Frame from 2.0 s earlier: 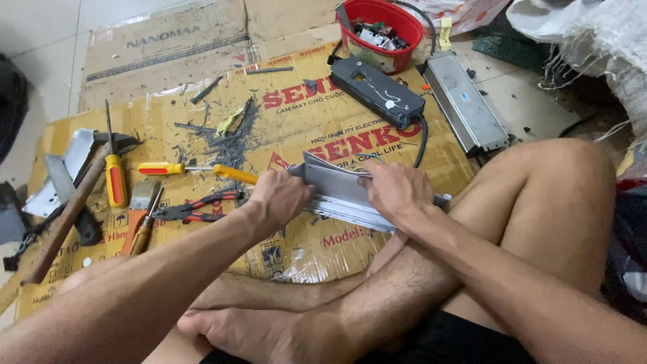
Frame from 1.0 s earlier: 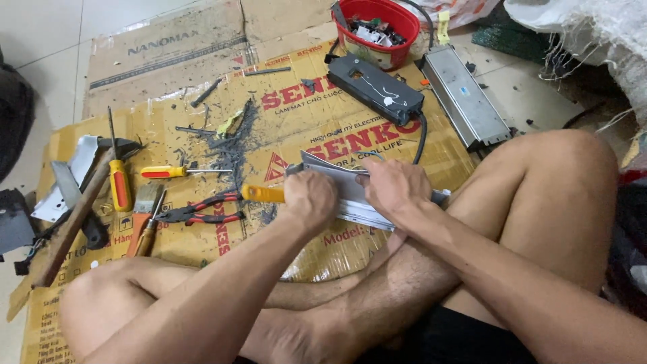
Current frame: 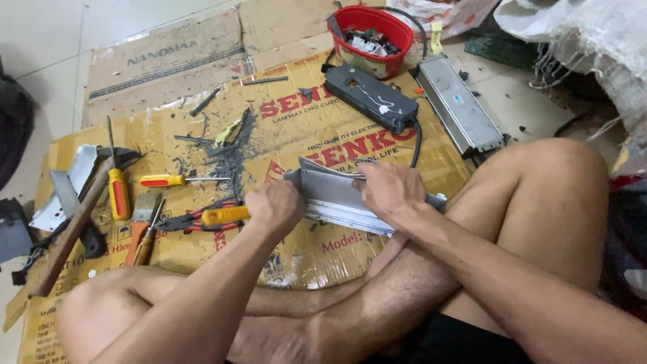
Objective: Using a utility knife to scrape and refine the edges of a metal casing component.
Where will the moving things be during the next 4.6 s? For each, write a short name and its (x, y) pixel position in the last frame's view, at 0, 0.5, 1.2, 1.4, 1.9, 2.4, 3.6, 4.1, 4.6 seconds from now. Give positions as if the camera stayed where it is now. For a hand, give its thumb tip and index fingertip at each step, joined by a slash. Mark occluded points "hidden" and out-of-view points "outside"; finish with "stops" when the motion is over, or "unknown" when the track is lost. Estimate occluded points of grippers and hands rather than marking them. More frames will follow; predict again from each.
yellow-handled knife: (231, 214) (238, 278) (240, 281) (239, 281) (240, 283) (230, 262) (239, 264) (223, 252) (214, 265)
left hand: (288, 196)/(285, 204) (299, 235)/(305, 224) (299, 239)/(294, 228) (301, 237)/(295, 229) (302, 239)/(296, 231) (285, 209)/(287, 221) (283, 222)/(289, 233) (275, 210)/(280, 225) (272, 219)/(273, 226)
right hand: (360, 183)/(365, 187) (370, 198)/(359, 179) (376, 193)/(382, 187) (377, 195)/(385, 190) (369, 193)/(378, 188) (372, 196)/(374, 184) (368, 198)/(376, 189) (370, 197)/(374, 187) (365, 193)/(372, 184)

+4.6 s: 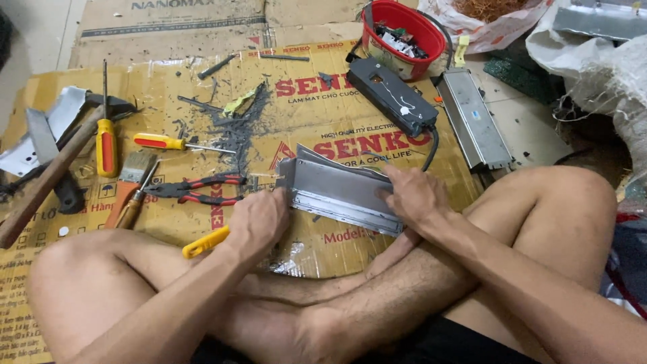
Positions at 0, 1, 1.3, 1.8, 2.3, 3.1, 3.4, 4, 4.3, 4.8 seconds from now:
yellow-handled knife: (210, 241) (230, 187) (225, 206) (232, 216) (230, 203) (229, 202) (222, 203) (229, 197) (237, 212) (230, 219)
left hand: (277, 203)/(276, 210) (290, 213)/(278, 208) (286, 196)/(282, 205) (290, 190)/(286, 205) (287, 190)/(284, 200) (286, 185)/(283, 192) (279, 189)/(277, 196) (294, 189)/(278, 201) (293, 199)/(294, 210) (286, 197)/(285, 205)

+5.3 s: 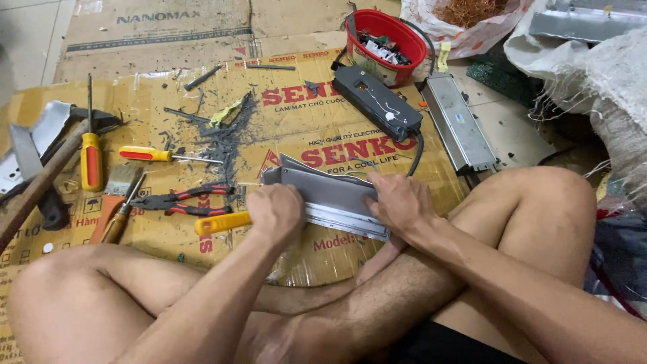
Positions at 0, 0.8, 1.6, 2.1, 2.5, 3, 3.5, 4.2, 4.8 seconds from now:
silver metal casing: (332, 197) (332, 194) (336, 196) (335, 195) (331, 197) (331, 198) (331, 197) (328, 195) (344, 172)
yellow-handled knife: (227, 221) (204, 233) (208, 223) (205, 210) (195, 225) (187, 244) (180, 241) (210, 268) (141, 235)
left hand: (284, 200)/(285, 209) (266, 198)/(261, 209) (273, 207)/(272, 210) (271, 201)/(265, 211) (264, 207)/(267, 213) (262, 217)/(266, 220) (258, 215)/(259, 224) (280, 217)/(274, 232) (239, 202)/(218, 227)
right hand: (367, 198)/(375, 190) (369, 193)/(378, 190) (368, 198)/(379, 191) (369, 198)/(378, 188) (365, 197)/(378, 191) (367, 196)/(378, 188) (367, 195)/(374, 183) (368, 192)/(373, 183) (383, 183)/(385, 168)

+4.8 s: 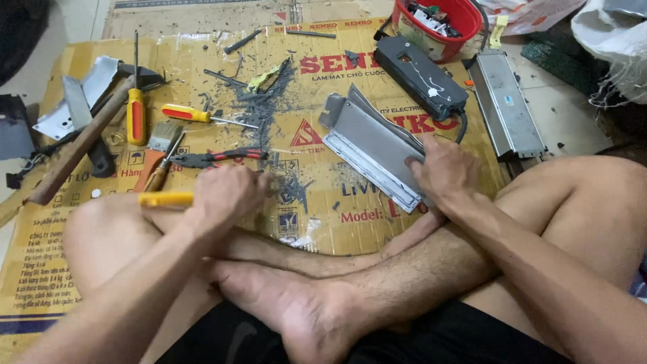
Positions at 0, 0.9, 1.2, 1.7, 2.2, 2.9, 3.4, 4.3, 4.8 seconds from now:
silver metal casing: (374, 152) (363, 158) (363, 157) (362, 161) (363, 163) (361, 160) (365, 158) stops
yellow-handled knife: (172, 199) (227, 205) stops
wooden-handled metal carving tool: (164, 165) (169, 141) (218, 154) (321, 181) (321, 179) (326, 185) (329, 181) (329, 182) (325, 174)
left hand: (267, 174)/(245, 199) (173, 176)/(164, 176) (166, 168)/(152, 174) (311, 196)/(318, 187) (308, 189)/(311, 188) (322, 192)/(325, 181) (328, 200)/(326, 196) (323, 192)/(330, 177) (323, 182)/(330, 177)
right hand: (415, 165)/(418, 149) (404, 160)/(409, 157) (401, 164)/(406, 157) (399, 166)/(398, 153) (405, 165)/(396, 149) (399, 163)/(393, 154) (399, 162)/(400, 151) stops

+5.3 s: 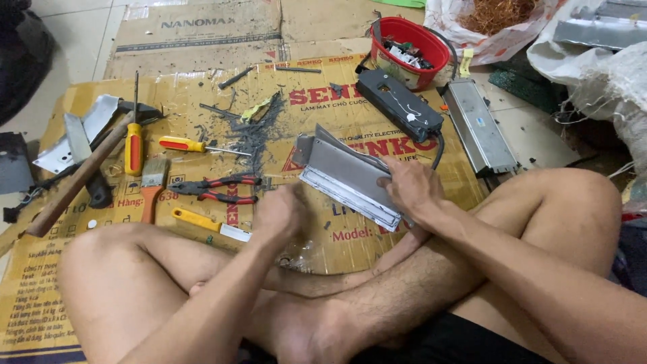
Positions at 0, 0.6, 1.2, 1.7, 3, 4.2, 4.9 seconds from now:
silver metal casing: (350, 177) (347, 177) (348, 175) (346, 174) (345, 172) (353, 169) (329, 190)
wooden-handled metal carving tool: (297, 188) hidden hidden hidden hidden (292, 204) (279, 204)
left hand: (297, 202)/(308, 205) (328, 223)/(328, 222) (344, 239)/(348, 228) (365, 239)/(365, 247) (318, 197)/(314, 211) (293, 214)/(290, 193) (283, 208)/(277, 188)
right hand: (379, 183)/(380, 169) (380, 182)/(386, 176) (382, 179)/(386, 172) (378, 177)/(381, 169) (378, 178)/(382, 171) (365, 209)/(350, 188) (301, 200)/(297, 235)

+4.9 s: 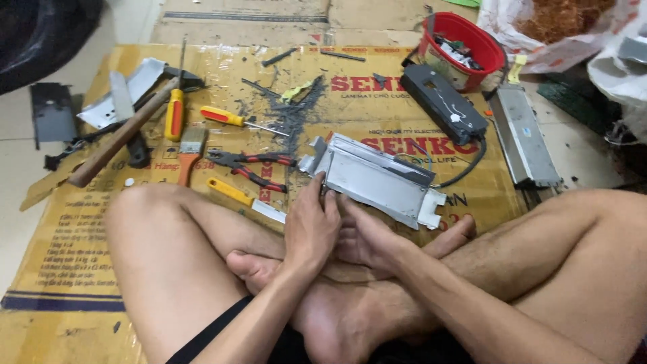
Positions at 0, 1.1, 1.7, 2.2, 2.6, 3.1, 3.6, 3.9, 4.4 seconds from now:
silver metal casing: (376, 182) (394, 148) (375, 175) (377, 186) (368, 186) (364, 188) (362, 184) (362, 179) (374, 189)
wooden-handled metal carving tool: (323, 190) (308, 174) (345, 199) (353, 199) (341, 199) (339, 200) (340, 201) (342, 193) hidden
left hand: (329, 194)/(322, 175) (310, 188)/(310, 174) (341, 210)/(346, 202) (351, 193)/(346, 197) (334, 215)/(339, 212) (337, 221)/(340, 209) (343, 215)/(343, 205) (350, 206)/(350, 198) (340, 198)/(344, 198)
right hand: (342, 189)/(329, 224) (387, 179)/(405, 171) (421, 183)/(405, 166) (401, 200)/(401, 183) (389, 207)/(401, 198) (394, 209)/(389, 198) (395, 209)/(387, 193) (390, 205)/(387, 183) (393, 219)/(401, 191)

